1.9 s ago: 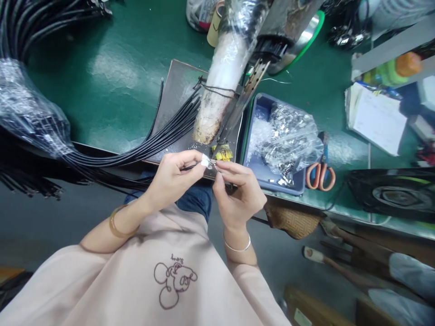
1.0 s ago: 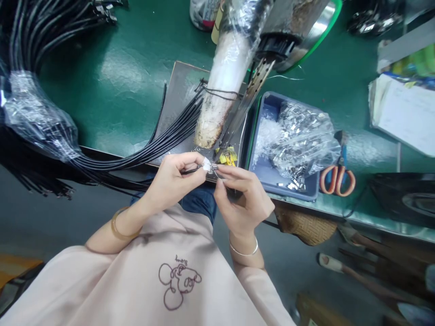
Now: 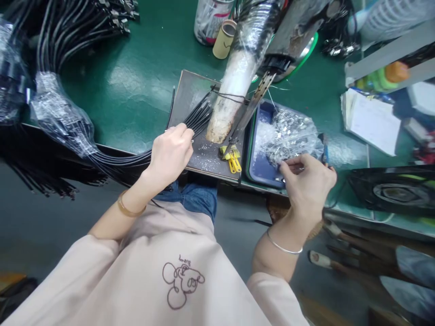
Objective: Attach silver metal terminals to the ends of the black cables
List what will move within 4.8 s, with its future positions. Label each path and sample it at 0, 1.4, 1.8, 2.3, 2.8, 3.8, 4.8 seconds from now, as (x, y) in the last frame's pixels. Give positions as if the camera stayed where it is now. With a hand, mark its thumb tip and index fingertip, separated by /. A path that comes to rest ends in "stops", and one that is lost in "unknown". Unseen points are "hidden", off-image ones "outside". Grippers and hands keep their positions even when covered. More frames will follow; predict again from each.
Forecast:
black cable: hidden (206, 173) (206, 174) (206, 177) (202, 171) (204, 159) (204, 160)
silver metal terminal: hidden (230, 168) (226, 170) (226, 171) (225, 169) (225, 157) (225, 158)
thin solder wire: (272, 101) (241, 144) hidden hidden hidden hidden hidden
left hand: (184, 140)/(189, 143) (227, 172)/(224, 181) (218, 170)/(221, 176) (225, 176)/(220, 179) (223, 171)/(218, 175) (224, 159)/(218, 166) (222, 160)/(221, 166)
right hand: (276, 155)/(285, 169) (235, 168)/(234, 171) (228, 171)/(225, 172) (228, 173)/(227, 176) (230, 176)/(232, 178) (227, 163)/(227, 171) (226, 164)/(226, 168)

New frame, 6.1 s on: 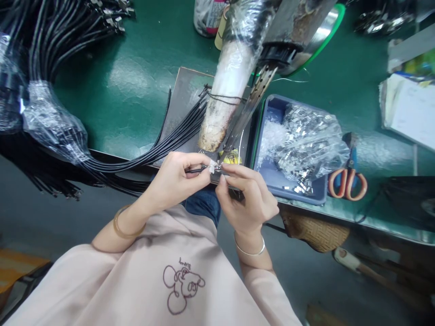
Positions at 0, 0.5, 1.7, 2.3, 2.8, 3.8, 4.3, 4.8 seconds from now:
black cable: (195, 169) (197, 188) (199, 216) (194, 190) (197, 187) (202, 189) stops
silver metal terminal: (218, 168) (223, 185) (218, 226) (217, 195) hidden hidden hidden hidden
silver metal terminal: hidden hidden hidden (286, 171) (224, 177) stops
left hand: (212, 172)/(217, 180) (214, 185)/(207, 200) (211, 222)/(204, 232) (216, 195)/(206, 201) (208, 186)/(205, 191) (208, 186)/(207, 197) (207, 186)/(217, 188) (208, 187)/(218, 191)
right hand: (221, 176)/(220, 185) (229, 178)/(228, 183) (267, 162)/(270, 169) (269, 164)/(274, 172) (232, 180)/(227, 187) (224, 178)/(222, 192) (231, 177)/(224, 191) (228, 178)/(224, 193)

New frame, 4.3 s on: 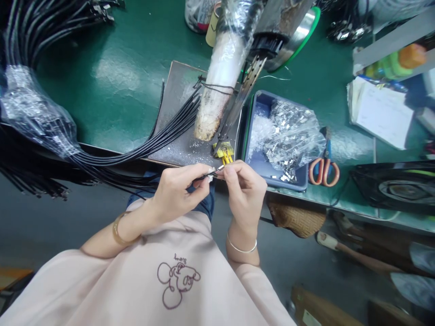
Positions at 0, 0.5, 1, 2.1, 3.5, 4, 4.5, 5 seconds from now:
black cable: (198, 179) (199, 182) (199, 182) (192, 162) (189, 183) hidden hidden hidden
black cable: hidden hidden hidden hidden hidden hidden (196, 203) (188, 173)
silver metal terminal: (220, 168) (220, 169) (220, 170) (214, 159) hidden hidden hidden hidden
silver metal terminal: hidden hidden hidden hidden hidden hidden (284, 166) (220, 165)
thin solder wire: hidden hidden hidden hidden (285, 136) (278, 113) (273, 96) (220, 145)
left hand: (203, 176)/(212, 177) (204, 176)/(213, 180) (202, 176)/(213, 180) (204, 162)/(211, 165) (205, 184)/(198, 185) (171, 133)/(179, 137) (205, 221)/(208, 205) (207, 173)/(206, 178)
right hand: (225, 166)/(219, 180) (223, 166)/(219, 182) (223, 167)/(217, 183) (217, 166)/(215, 170) (330, 191)/(329, 192) unknown

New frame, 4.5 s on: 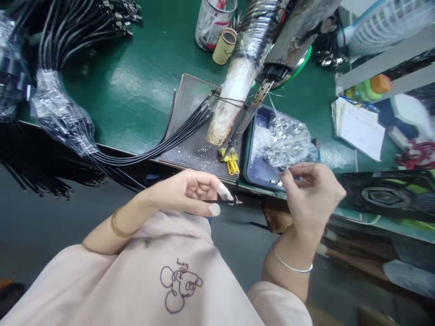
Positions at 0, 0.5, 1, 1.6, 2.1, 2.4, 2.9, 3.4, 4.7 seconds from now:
black cable: (211, 201) (200, 174) (208, 177) (208, 180) (213, 182) (200, 175) (201, 174) (202, 171) (204, 160)
silver metal terminal: (283, 170) (229, 168) (227, 175) (229, 180) (228, 177) (222, 173) (223, 170) (224, 167) (225, 157)
thin solder wire: (273, 109) (230, 149) (228, 152) (225, 155) hidden hidden hidden hidden hidden
left hand: (220, 217)/(221, 202) (217, 174)/(216, 179) (227, 174)/(213, 194) (229, 180)/(212, 199) (220, 179)/(222, 188) (226, 176)/(215, 178) (224, 173)/(218, 179) (221, 169)/(217, 175) (221, 159)/(221, 166)
right hand: (282, 170)/(287, 175) (233, 173)/(234, 174) (228, 173)/(227, 174) (228, 178)/(225, 179) (230, 176)/(227, 181) (232, 175)/(228, 175) (229, 177)/(233, 178) (229, 173)/(232, 174) (226, 164)/(226, 168)

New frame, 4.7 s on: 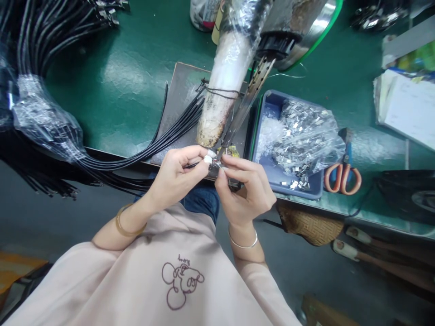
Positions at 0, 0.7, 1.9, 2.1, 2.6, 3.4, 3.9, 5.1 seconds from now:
black cable: (193, 164) (192, 166) (190, 171) (192, 167) (193, 167) (192, 168) (211, 215) (197, 187)
silver metal terminal: (218, 160) (217, 162) (216, 167) (215, 163) (218, 161) (215, 163) (229, 218) hidden
thin solder wire: hidden hidden hidden hidden hidden hidden (286, 144) (234, 153)
left hand: (212, 164)/(213, 171) (213, 165)/(212, 171) (215, 171)/(208, 179) (211, 165)/(209, 172) (211, 163)/(211, 171) (210, 164)/(209, 173) (221, 216)/(221, 224) (214, 188)/(208, 186)
right hand: (220, 168)/(219, 174) (220, 170)/(220, 177) (220, 173)/(220, 176) (218, 170)/(217, 174) (219, 167)/(218, 173) (216, 170)/(215, 177) (296, 192)/(281, 194) (228, 177)/(219, 187)

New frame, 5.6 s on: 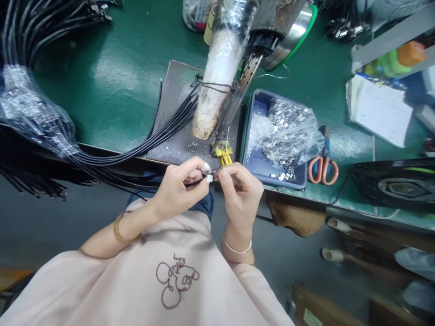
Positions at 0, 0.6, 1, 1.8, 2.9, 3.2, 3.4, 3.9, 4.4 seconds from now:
black cable: (194, 181) (189, 173) (188, 167) (190, 157) (169, 150) hidden hidden hidden hidden
black cable: hidden hidden hidden hidden hidden hidden (180, 139) (192, 177) (190, 171)
silver metal terminal: (218, 170) (216, 168) (213, 161) (214, 153) hidden hidden hidden hidden hidden
silver metal terminal: hidden hidden hidden hidden hidden hidden hidden (285, 165) (220, 166)
thin solder wire: (227, 143) (229, 139) (230, 136) hidden (274, 97) (272, 97) (271, 97) (267, 97) (228, 144)
left hand: (206, 179)/(202, 182) (215, 174)/(201, 182) (209, 167)/(209, 172) (206, 157)/(206, 164) (177, 144)/(182, 145) (171, 138)/(175, 143) (168, 145)/(176, 149) (210, 182)/(209, 188) (211, 171)/(208, 173)
right hand: (219, 169)/(215, 182) (245, 172)/(248, 170) (216, 168)/(214, 177) (216, 160)/(217, 167) (280, 157)/(288, 171) unknown

